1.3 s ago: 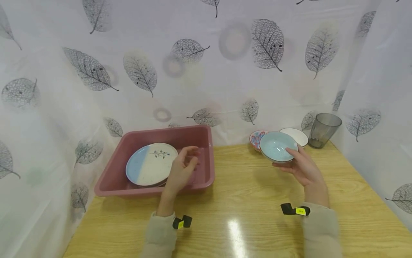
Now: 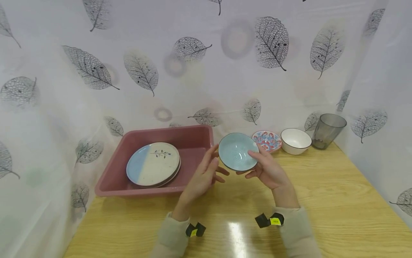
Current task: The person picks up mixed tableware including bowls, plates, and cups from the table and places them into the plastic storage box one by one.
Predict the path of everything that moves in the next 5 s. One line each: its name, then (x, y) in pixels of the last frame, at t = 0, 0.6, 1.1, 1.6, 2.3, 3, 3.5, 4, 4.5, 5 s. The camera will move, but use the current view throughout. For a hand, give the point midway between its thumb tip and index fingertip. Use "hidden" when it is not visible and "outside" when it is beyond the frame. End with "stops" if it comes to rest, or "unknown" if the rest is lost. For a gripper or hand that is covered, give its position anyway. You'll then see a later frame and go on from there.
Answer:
light blue bowl: (238, 152) (231, 154) (226, 153) (211, 144) (202, 143) (198, 143) (195, 144) (191, 140) (192, 143) (194, 143)
left hand: (219, 151) (216, 151) (210, 150) (196, 146) (189, 145) (187, 146) (185, 148) (180, 143) (179, 145) (182, 146)
right hand: (246, 147) (239, 147) (237, 145) (231, 148) (217, 157) (212, 167) stops

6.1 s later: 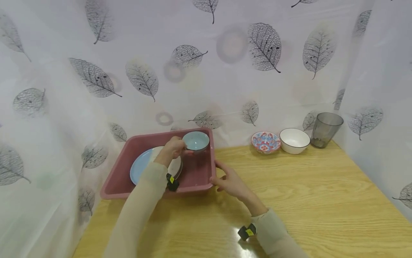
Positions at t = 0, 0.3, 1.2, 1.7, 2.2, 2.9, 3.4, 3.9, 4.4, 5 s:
light blue bowl: (196, 141) (196, 141) (195, 144) (195, 145) (196, 146) (196, 148) (196, 149) (195, 150) (196, 150) (193, 151)
left hand: (184, 144) (184, 144) (184, 148) (184, 149) (184, 151) (185, 153) (187, 153) (186, 151) stops

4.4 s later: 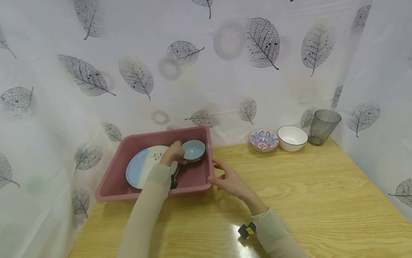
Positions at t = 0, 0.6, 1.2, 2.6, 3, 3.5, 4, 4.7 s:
red and blue floral bowl: (263, 140) (263, 140) (263, 140) (263, 140) (263, 140) (263, 141) (264, 144) (258, 149)
left hand: (182, 152) (181, 149) (187, 130) (201, 149) (201, 155) (203, 156) (205, 159) (197, 154)
right hand: (209, 169) (209, 169) (227, 161) (271, 152) (267, 148) (263, 148) (264, 151) (263, 154)

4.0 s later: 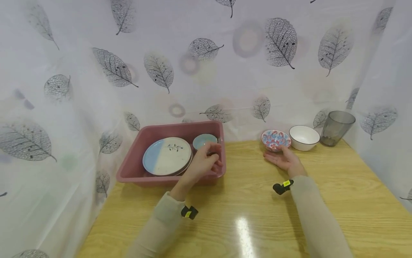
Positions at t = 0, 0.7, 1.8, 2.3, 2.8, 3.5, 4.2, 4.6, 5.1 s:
red and blue floral bowl: (276, 140) (270, 145) (250, 142) (237, 154) (234, 159) (230, 159) (226, 151) (218, 139) (211, 127)
left hand: (219, 151) (212, 145) (222, 139) (222, 141) (224, 149) (220, 150) (215, 142) (209, 131) (203, 121)
right hand: (275, 148) (274, 151) (257, 147) (246, 159) (244, 162) (240, 161) (238, 151) (236, 146) (223, 158)

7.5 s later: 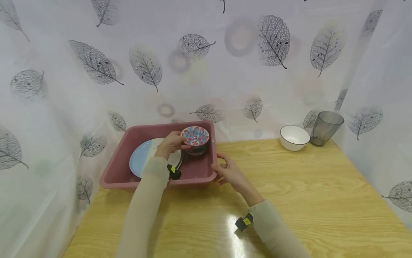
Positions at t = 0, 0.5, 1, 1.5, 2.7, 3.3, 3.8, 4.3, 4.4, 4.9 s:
left hand: (186, 137) (184, 137) (185, 138) (184, 140) (184, 143) (183, 138) (181, 128) (189, 125) (191, 125) (202, 133)
right hand: (212, 160) (212, 161) (212, 161) (212, 161) (213, 161) (213, 161) (213, 162) (213, 163) (214, 163) (221, 161)

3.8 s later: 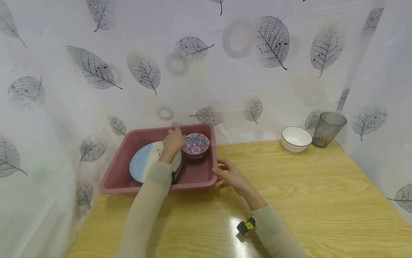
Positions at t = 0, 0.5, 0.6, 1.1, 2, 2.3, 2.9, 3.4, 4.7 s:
left hand: (180, 131) (189, 128) (191, 128) (201, 136) (199, 143) (199, 147) (198, 150) (193, 153) (192, 154)
right hand: (213, 165) (213, 166) (214, 166) (221, 164) (244, 155) (251, 154) (269, 150) (281, 150) (305, 151)

